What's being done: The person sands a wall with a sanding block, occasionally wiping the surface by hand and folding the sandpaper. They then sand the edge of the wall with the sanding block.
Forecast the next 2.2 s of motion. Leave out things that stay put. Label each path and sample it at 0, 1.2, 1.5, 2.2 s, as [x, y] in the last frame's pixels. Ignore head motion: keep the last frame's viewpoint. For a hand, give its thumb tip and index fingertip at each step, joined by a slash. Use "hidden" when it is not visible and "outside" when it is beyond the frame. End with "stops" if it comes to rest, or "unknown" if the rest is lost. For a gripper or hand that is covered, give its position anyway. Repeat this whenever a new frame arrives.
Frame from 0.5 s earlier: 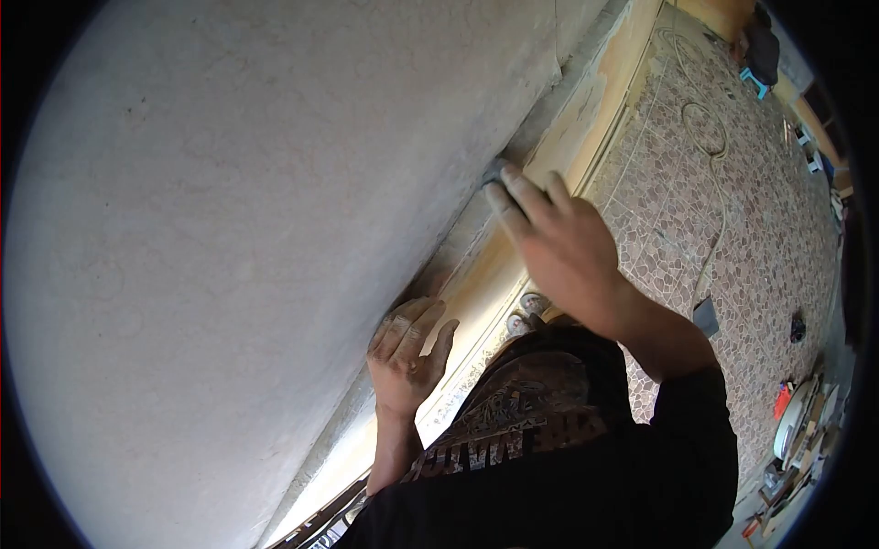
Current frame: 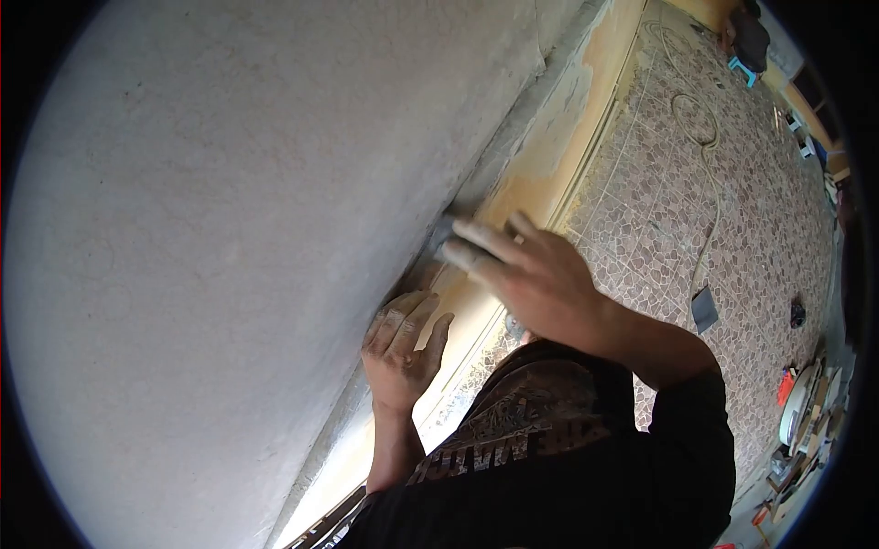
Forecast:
small gray sandpaper block: [444, 239] [507, 142] [473, 191] [501, 157]
left hand: [445, 317]/[436, 301] [475, 297]/[460, 270] [480, 292]/[464, 266] [481, 289]/[465, 264]
right hand: [496, 257]/[467, 226] [530, 183]/[515, 148] [515, 220]/[492, 189] [536, 188]/[516, 157]

